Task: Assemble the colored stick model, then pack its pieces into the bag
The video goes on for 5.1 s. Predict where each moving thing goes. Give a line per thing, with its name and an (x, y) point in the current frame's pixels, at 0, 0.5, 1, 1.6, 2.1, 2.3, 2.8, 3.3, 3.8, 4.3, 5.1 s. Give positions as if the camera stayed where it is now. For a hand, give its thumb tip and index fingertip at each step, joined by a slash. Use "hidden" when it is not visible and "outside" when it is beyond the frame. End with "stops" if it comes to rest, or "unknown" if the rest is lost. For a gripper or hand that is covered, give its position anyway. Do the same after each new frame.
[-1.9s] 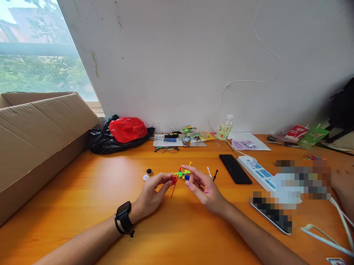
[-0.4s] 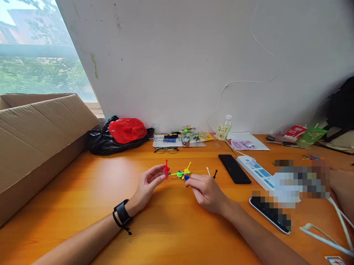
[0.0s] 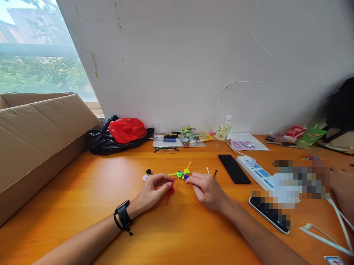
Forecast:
red arrow spinner with round hub: (171, 188) (177, 200) stops
black round hub: (148, 172) (148, 172) (152, 170) (156, 169) (163, 178) (164, 178) (165, 176) (165, 174) (170, 180) (170, 182) hidden
black arrow stick: (215, 174) (215, 174) (215, 174) (212, 180) (213, 178) (212, 177) (209, 174) (198, 161) (178, 177) (175, 182) (171, 189)
white arrow stick: (208, 171) (208, 171) (208, 171) (211, 180) (211, 178) (210, 178) (207, 174) (209, 176) stops
left hand: (173, 183)/(175, 184) (176, 202)/(180, 206) (164, 179)/(167, 177) (159, 171)/(161, 169) (168, 179)/(169, 179) (168, 179)/(169, 178) (168, 180)/(169, 174) (167, 179)/(169, 173) (172, 186)/(174, 177) (175, 190)/(177, 180) (175, 190)/(178, 187)
right hand: (194, 182)/(186, 186) (207, 164)/(201, 163) (210, 171)/(213, 174) (213, 171)/(210, 172) (211, 174)/(214, 177) (212, 174)/(214, 177) (213, 175)/(214, 177) (203, 164)/(203, 167) (187, 180)/(183, 181) (182, 183)/(181, 182) (181, 190)/(179, 193)

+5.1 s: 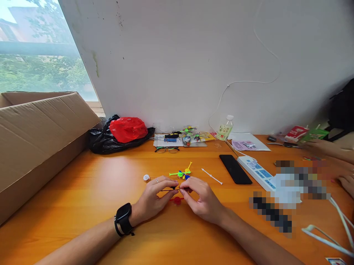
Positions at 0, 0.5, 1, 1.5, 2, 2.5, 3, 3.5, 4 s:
left hand: (176, 190)/(179, 187) (176, 191)/(180, 188) (175, 188)/(175, 183) (172, 182)/(170, 183) stops
right hand: (182, 190)/(180, 193) (182, 189)/(180, 193) (182, 182)/(182, 186) (188, 178)/(183, 166) (196, 189)/(198, 198) (192, 187)/(186, 194) (188, 184)/(180, 184) (196, 192)/(199, 201) (193, 183)/(187, 189)

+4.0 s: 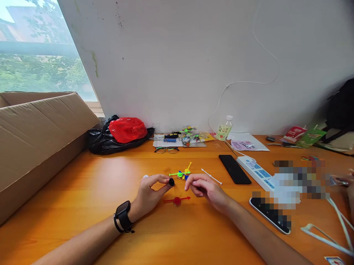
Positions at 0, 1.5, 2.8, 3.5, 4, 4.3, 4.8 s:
red arrow spinner with round hub: (177, 200) (177, 200) (177, 200) (172, 195) (173, 197) stops
black round hub: (171, 182) (172, 182) (193, 173) (183, 195) (183, 197) (182, 197) (182, 202)
black arrow stick: hidden (173, 183) (195, 172) (181, 193) (181, 194) (180, 195) (184, 202)
left hand: (172, 183)/(170, 184) (172, 184)/(172, 182) (179, 205)/(181, 199) (174, 196)/(173, 199) (175, 199)/(175, 202) (176, 200)/(174, 203) (176, 197)/(172, 198)
right hand: (192, 183)/(187, 190) (190, 175)/(186, 182) (194, 167)/(195, 172) (183, 199)/(184, 198) (182, 199)/(184, 198) (182, 201)/(184, 200) (183, 196)/(186, 197)

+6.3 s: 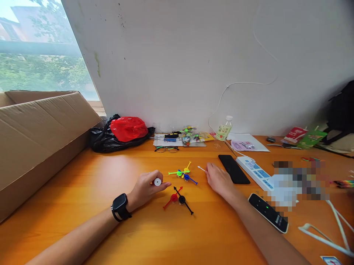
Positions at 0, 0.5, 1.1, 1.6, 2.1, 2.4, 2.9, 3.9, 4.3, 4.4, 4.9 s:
white round hub: (158, 182) (160, 178) (169, 176) (171, 183) (171, 186) (171, 187) (171, 186) (170, 183) stops
white arrow stick: (202, 169) (199, 154) (183, 163) (170, 182) (169, 184) (169, 185) (168, 186) (167, 183) stops
left hand: (169, 183)/(161, 185) (172, 182)/(171, 177) (173, 181)/(171, 175) (176, 189)/(177, 183) (176, 188)/(177, 188) (176, 189)/(176, 189) (175, 190)/(175, 193) (170, 184)/(167, 188) (168, 182)/(165, 188) stops
right hand: (208, 171)/(208, 172) (204, 160)/(203, 163) (190, 174)/(191, 173) (181, 190)/(176, 189) (182, 189)/(177, 191) (182, 190)/(177, 192) (183, 192)/(176, 194) (187, 182)/(182, 168) (195, 178)/(202, 202) (193, 180)/(195, 202) (187, 185)/(179, 193)

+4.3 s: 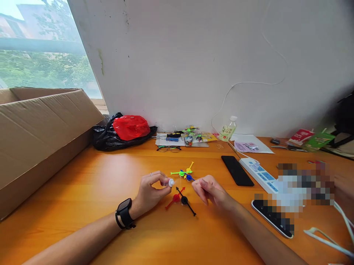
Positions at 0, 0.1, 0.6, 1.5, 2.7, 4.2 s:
white round hub: (171, 182) (170, 183) (171, 184) (173, 186) (176, 187) (178, 189)
white arrow stick: (171, 183) (171, 183) (172, 184) (174, 188) (177, 189) (178, 189)
left hand: (170, 182)/(167, 188) (170, 182)/(166, 188) (171, 183)/(166, 190) (177, 188)/(168, 193) (179, 193)/(176, 192) (170, 195)/(172, 196)
right hand: (198, 180)/(205, 204) (197, 181)/(197, 203) (190, 186)/(182, 193) (188, 190)/(182, 183) (182, 193)/(179, 188) (184, 190)/(183, 193)

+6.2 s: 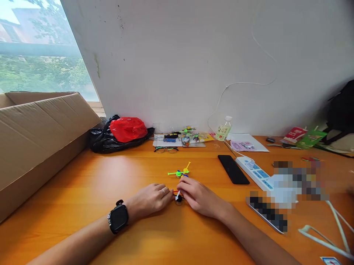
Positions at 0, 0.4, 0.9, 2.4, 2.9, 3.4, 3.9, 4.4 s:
left hand: (172, 198)/(169, 202) (172, 197)/(172, 199) (174, 198)/(172, 199) (174, 201)/(174, 199) (175, 200)/(174, 199) (175, 197)/(173, 201) (160, 171)/(161, 171) (157, 170)/(157, 161)
right hand: (182, 192)/(179, 196) (179, 201)/(178, 196) (179, 202)/(179, 196) (186, 204)/(177, 189) (190, 213)/(175, 191) (180, 196)/(176, 193) (195, 166)/(193, 169) (198, 162)/(196, 166)

